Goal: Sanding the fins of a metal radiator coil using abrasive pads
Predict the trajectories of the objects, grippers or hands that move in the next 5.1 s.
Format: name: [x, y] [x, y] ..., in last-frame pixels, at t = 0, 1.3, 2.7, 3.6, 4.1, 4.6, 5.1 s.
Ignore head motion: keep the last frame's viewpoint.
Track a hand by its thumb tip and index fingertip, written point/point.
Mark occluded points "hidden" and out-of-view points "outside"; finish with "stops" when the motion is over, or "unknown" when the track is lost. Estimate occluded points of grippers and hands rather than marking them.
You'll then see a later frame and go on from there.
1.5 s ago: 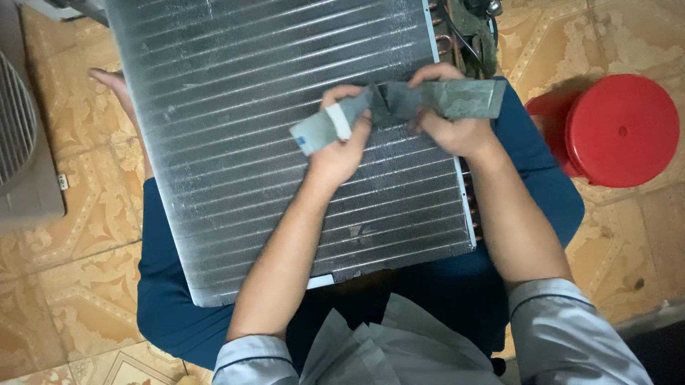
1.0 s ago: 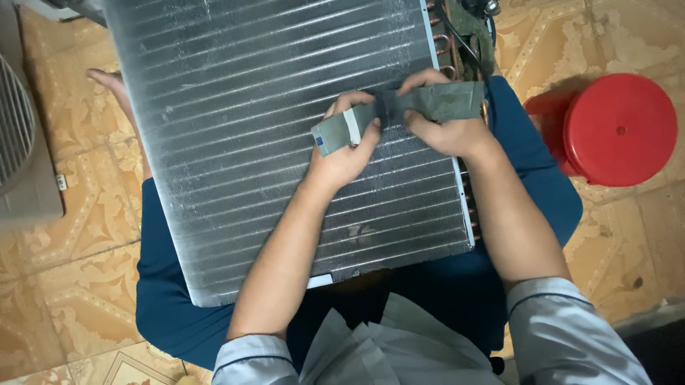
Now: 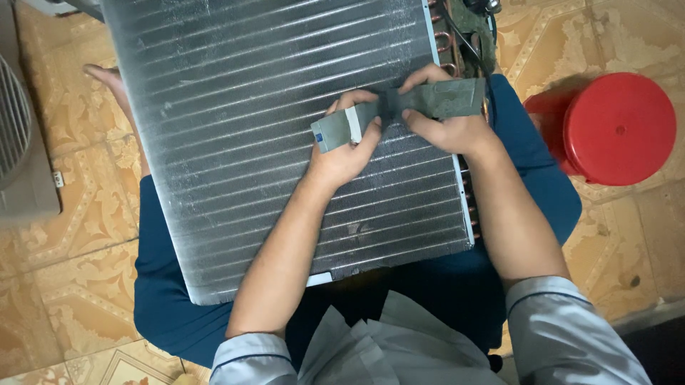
right hand: [410, 118]/[405, 91] [404, 116]/[404, 101] [403, 121]/[399, 107] [405, 116]/[396, 91] stops

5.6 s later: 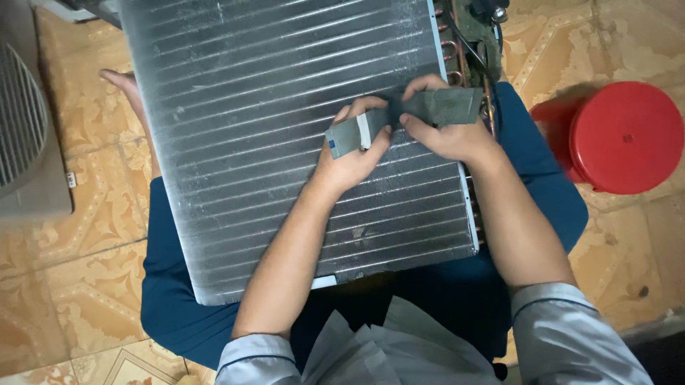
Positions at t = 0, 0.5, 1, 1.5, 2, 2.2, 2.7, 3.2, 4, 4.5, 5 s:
grey-green strip with white tape band: [360, 132] [357, 130] [358, 130] [358, 133] [358, 130] [358, 131] [346, 122] [357, 128] [358, 132] stops
plain grey-green strip: [438, 107] [444, 103] [444, 101] [445, 103] [445, 103] [442, 105] [458, 97] [447, 98] [447, 103] stops
left hand: [389, 132]/[386, 104] [381, 131]/[378, 104] [382, 132]/[379, 103] [386, 135]/[379, 104] [385, 132]/[380, 103] [385, 133]/[379, 103] [375, 124]/[370, 96] [378, 133]/[379, 105] [382, 134]/[381, 107] stops
right hand: [406, 122]/[405, 107] [415, 116]/[411, 94] [415, 114]/[413, 93] [415, 115]/[413, 95] [413, 115]/[412, 94] [411, 116]/[410, 95] [428, 109]/[429, 81] [422, 117]/[413, 91] [417, 117]/[417, 98] stops

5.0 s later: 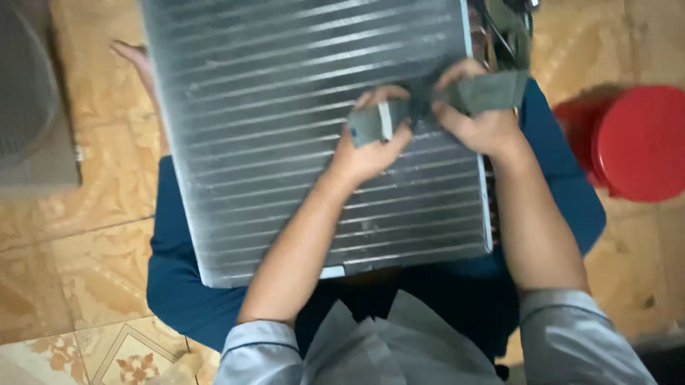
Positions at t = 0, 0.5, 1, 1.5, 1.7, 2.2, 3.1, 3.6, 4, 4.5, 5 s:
grey-green strip with white tape band: [382, 121] [376, 122] [378, 120] [377, 116] [383, 114] [384, 116] [309, 106] [2, 292] [132, 286] [248, 258] [282, 140]
left hand: [405, 126]/[405, 93] [405, 126]/[405, 95] [403, 123]/[401, 95] [405, 119]/[396, 83] [410, 123]/[398, 80] [408, 123]/[397, 80] [319, 96]/[337, 106] [11, 302]/outside [124, 265]/[121, 258] [279, 235]/[256, 215] [289, 132]/[315, 129]
right hand: [438, 106]/[441, 85] [432, 109]/[434, 92] [443, 100]/[445, 72] [440, 106]/[448, 70] [444, 98]/[446, 70] [442, 101]/[444, 68] [448, 102]/[453, 64] [447, 97]/[453, 61] [447, 102]/[449, 66] [444, 108]/[447, 72] [442, 106]/[444, 73]

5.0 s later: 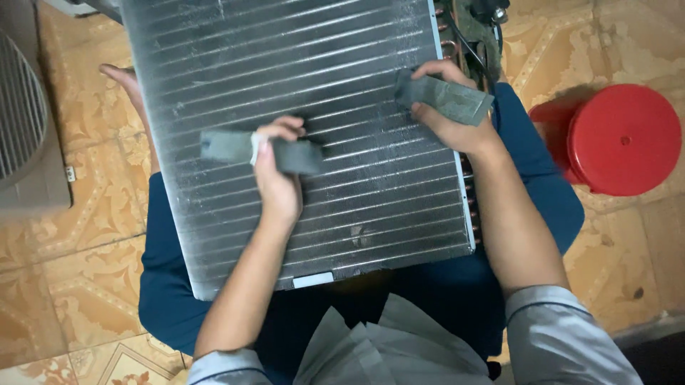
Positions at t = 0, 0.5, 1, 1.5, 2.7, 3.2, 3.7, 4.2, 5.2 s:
grey-green strip with white tape band: [260, 150] [335, 123] [352, 120] [351, 118] [347, 118] [338, 115] [340, 118] stops
left hand: [267, 143]/[293, 138] [358, 122]/[358, 101] [375, 131]/[367, 94] [376, 126]/[366, 93] [369, 126]/[366, 93] [362, 122]/[358, 89] [361, 124]/[359, 91] stops
right hand: [417, 114]/[417, 82] [418, 106]/[420, 78] [411, 115]/[408, 86] [413, 115]/[409, 86] [410, 118]/[405, 88] [420, 114]/[420, 88] [419, 109]/[419, 87] [414, 115]/[412, 90] [413, 115]/[410, 91]

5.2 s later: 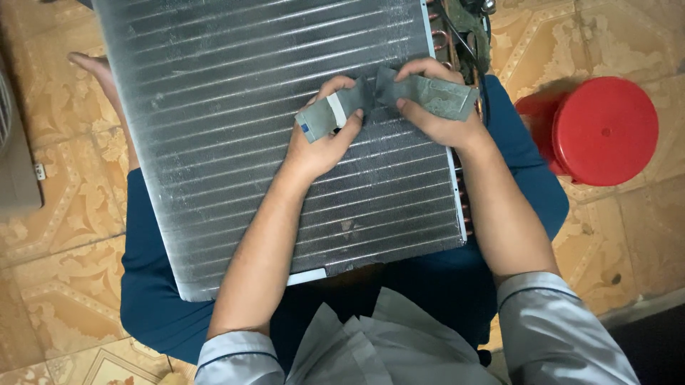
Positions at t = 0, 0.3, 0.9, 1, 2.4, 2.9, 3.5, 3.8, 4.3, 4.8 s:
grey-green strip with white tape band: [334, 110] [334, 110] [334, 110] [331, 109] [337, 112] [338, 115] [330, 115] [320, 112] [325, 108] [331, 114]
left hand: [355, 118]/[352, 84] [355, 118]/[353, 85] [354, 119]/[353, 84] [353, 118]/[351, 85] [358, 122]/[357, 89] [359, 123]/[359, 91] [350, 124]/[350, 96] [339, 117]/[343, 91] [343, 111]/[343, 82] [347, 118]/[351, 91]
right hand: [403, 106]/[400, 81] [400, 106]/[399, 83] [409, 105]/[403, 80] [412, 103]/[408, 77] [410, 109]/[403, 86] [404, 104]/[398, 84] [411, 101]/[403, 84] [409, 97]/[401, 80] [407, 92]/[401, 71] [399, 105]/[396, 83]

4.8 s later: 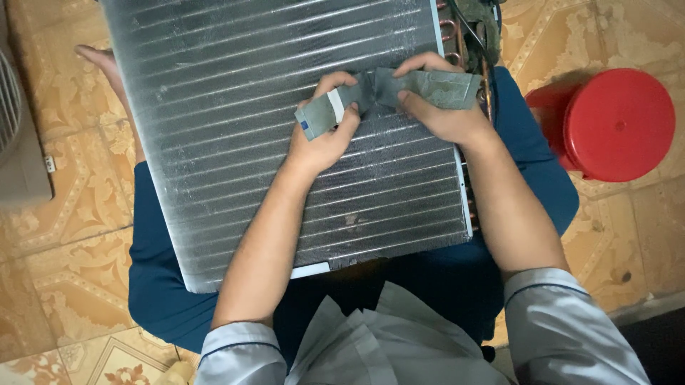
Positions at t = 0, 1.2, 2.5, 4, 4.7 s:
grey-green strip with white tape band: [334, 106] [318, 98] [330, 105] stops
plain grey-green strip: [428, 88] [440, 80] [435, 82] [430, 79] [428, 87]
left hand: [351, 111]/[354, 83] [337, 101]/[337, 76] [347, 111]/[350, 83] stops
right hand: [403, 97]/[400, 74] [417, 85]/[415, 65] [410, 90]/[409, 71] [403, 90]/[404, 63] [408, 101]/[404, 69]

